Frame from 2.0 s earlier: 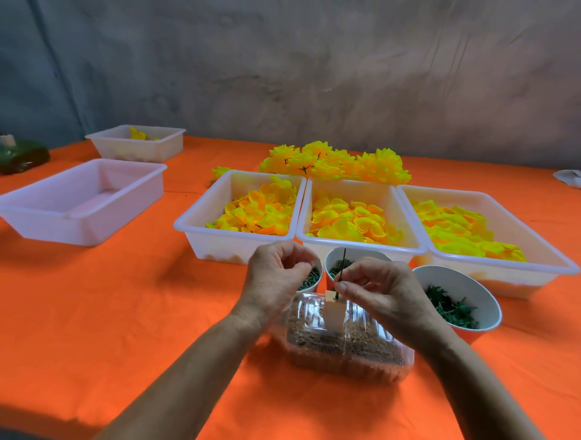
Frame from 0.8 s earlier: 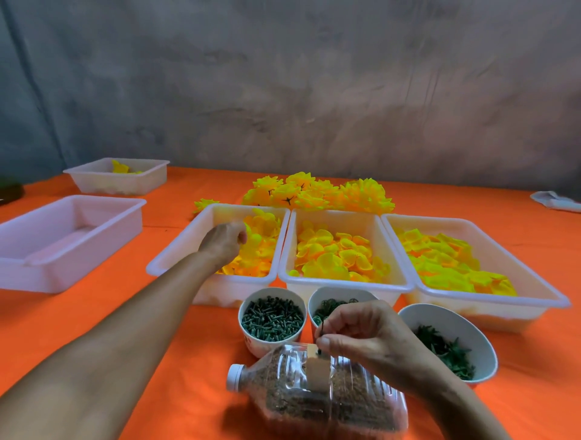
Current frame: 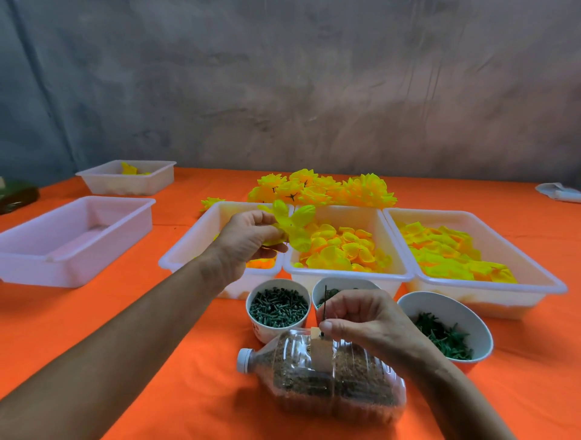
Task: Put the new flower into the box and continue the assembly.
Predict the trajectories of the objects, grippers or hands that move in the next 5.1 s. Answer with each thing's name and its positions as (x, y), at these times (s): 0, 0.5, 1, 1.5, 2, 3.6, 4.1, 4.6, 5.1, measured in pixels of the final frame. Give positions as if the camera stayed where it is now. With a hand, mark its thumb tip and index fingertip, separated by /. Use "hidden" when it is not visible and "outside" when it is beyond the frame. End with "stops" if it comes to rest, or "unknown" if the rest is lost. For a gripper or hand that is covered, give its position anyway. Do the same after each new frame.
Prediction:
small yellow four-lobed petal piece: (292, 224) (311, 247) (320, 277) (328, 261) (328, 247) (325, 285) (327, 285) (327, 291) (326, 304)
left hand: (284, 232)/(284, 222) (299, 252)/(294, 246) (308, 279)/(306, 270) (320, 263)/(314, 260) (327, 245)/(323, 248) unknown
right hand: (318, 329)/(316, 324) (320, 329)/(317, 325) (340, 305)/(331, 296) (330, 274)/(331, 285) (334, 258)/(340, 253) (323, 286)/(333, 287) (325, 285)/(323, 283) (324, 290)/(326, 288) (323, 302)/(325, 299)

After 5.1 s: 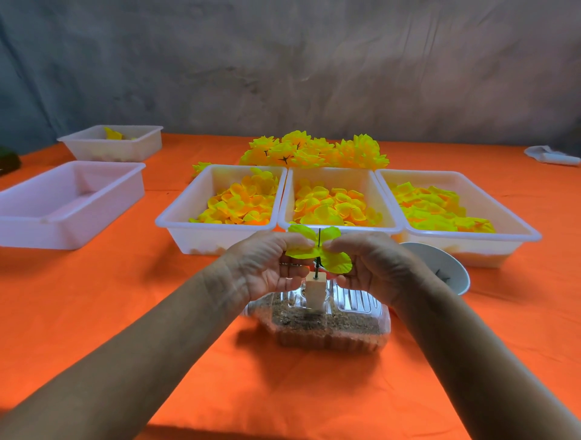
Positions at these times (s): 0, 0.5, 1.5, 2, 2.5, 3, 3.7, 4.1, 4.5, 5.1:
small yellow four-lobed petal piece: (320, 249) (320, 259) (317, 269) (318, 271) (318, 274) stops
small green plastic ring: hidden hidden hidden hidden hidden hidden hidden (334, 245) (333, 218) (317, 228)
left hand: (315, 246)/(314, 246) (316, 259)/(314, 255) (317, 267)/(311, 265) (312, 269)/(299, 249) (321, 263)/(321, 258) (322, 266)/(320, 261) (322, 265)/(319, 262) (321, 266)/(318, 264) (325, 263)/(320, 258) (329, 250)/(325, 248)
right hand: (317, 248)/(319, 245) (318, 259)/(319, 258) (317, 269)/(320, 265) (323, 271)/(329, 267) (365, 240)/(361, 234) (360, 245)/(352, 246) (333, 258)/(329, 253) (333, 246)/(333, 238) (332, 224)/(332, 210) (316, 237)/(318, 224)

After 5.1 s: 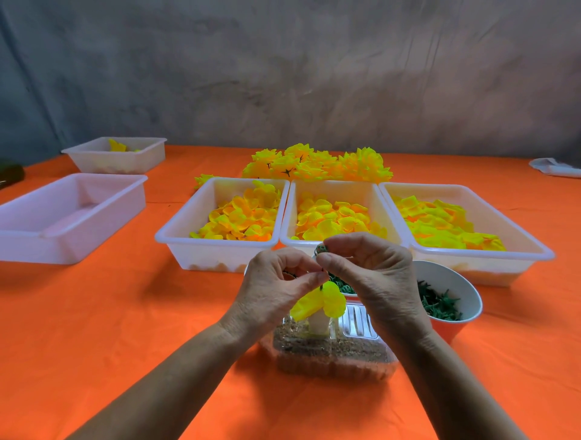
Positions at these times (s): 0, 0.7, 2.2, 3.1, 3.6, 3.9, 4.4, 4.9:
small green plastic ring: (321, 250) (322, 255) (319, 282) (321, 289) hidden hidden hidden hidden
left hand: (334, 273)/(329, 269) (336, 272)/(329, 267) (313, 280)/(314, 278) (309, 272)/(311, 269) (322, 289)/(321, 288) (322, 289)/(319, 288) (329, 288)/(327, 281) (326, 290)/(323, 292)
right hand: (319, 260)/(322, 245) (318, 263)/(322, 252) (316, 285)/(320, 280) (325, 279)/(322, 277) (316, 290)/(320, 288) (322, 290)/(319, 289) (329, 315)/(334, 282) (347, 292)/(337, 273)

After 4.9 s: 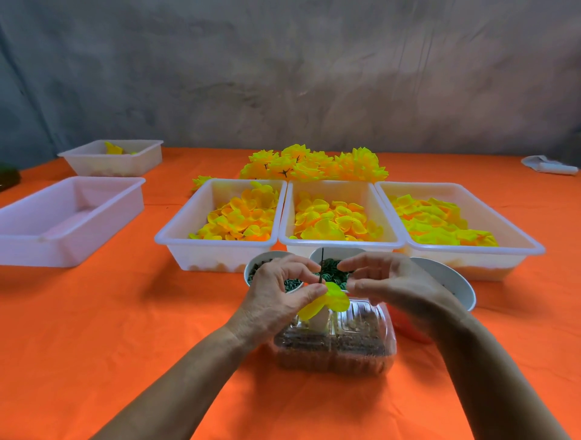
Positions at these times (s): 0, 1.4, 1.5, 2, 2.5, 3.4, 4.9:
large yellow four-lobed petal piece: hidden (327, 197) (324, 197) (329, 222) (339, 244) (324, 239) (320, 251)
right hand: (345, 288)/(336, 271) (345, 197)/(346, 195) (343, 197)/(344, 195) (344, 227)/(350, 220) (363, 247)/(363, 250) (325, 239)/(333, 238) (323, 255)/(322, 243)

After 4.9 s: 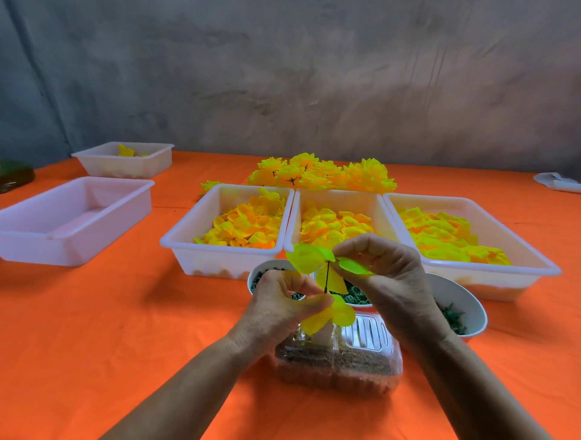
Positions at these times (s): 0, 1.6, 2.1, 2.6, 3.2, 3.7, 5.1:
small yellow four-lobed petal piece: (330, 315) (329, 329) (329, 329) (329, 329) hidden hidden hidden
large yellow four-lobed petal piece: (327, 263) (327, 297) (326, 297) (326, 308) (328, 314) stops
left hand: (333, 297)/(330, 296) (308, 277)/(310, 277) (310, 278)/(306, 277) (311, 295)/(306, 294) (322, 300)/(327, 284) (333, 292)/(326, 294) (332, 295)/(325, 297)
right hand: (329, 266)/(329, 255) (343, 288)/(330, 281) (336, 289)/(329, 277) (335, 296)/(330, 292) (330, 293)/(323, 294) (326, 300)/(324, 298) (335, 237)/(332, 240)

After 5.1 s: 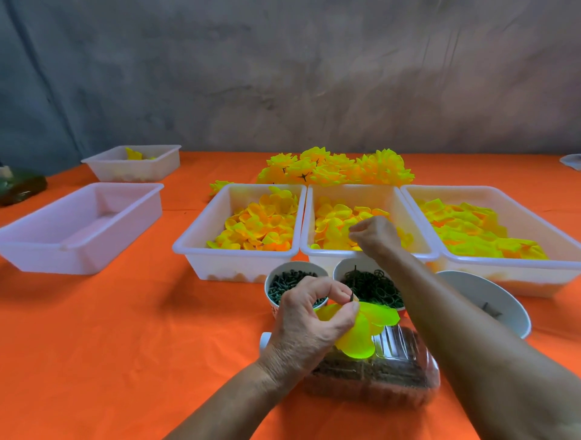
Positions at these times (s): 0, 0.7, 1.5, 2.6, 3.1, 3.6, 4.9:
large yellow four-lobed petal piece: (357, 325) (359, 325) (360, 330) (361, 326) (361, 327) (360, 326) (349, 340)
large yellow four-lobed petal piece: hidden (356, 223) (356, 278) (356, 262) (356, 267) (355, 274) (352, 301)
left hand: (360, 304)/(352, 305) (361, 304)/(352, 307) (359, 301)/(355, 313) (360, 301)/(354, 306) (365, 304)/(361, 302) (361, 303)/(353, 309) (338, 273)/(339, 282)
right hand: (353, 235)/(350, 238) (365, 217)/(366, 210) (361, 275)/(365, 271) (364, 264)/(367, 256) (364, 270)/(367, 262) (360, 278)/(366, 265) (366, 310)/(364, 280)

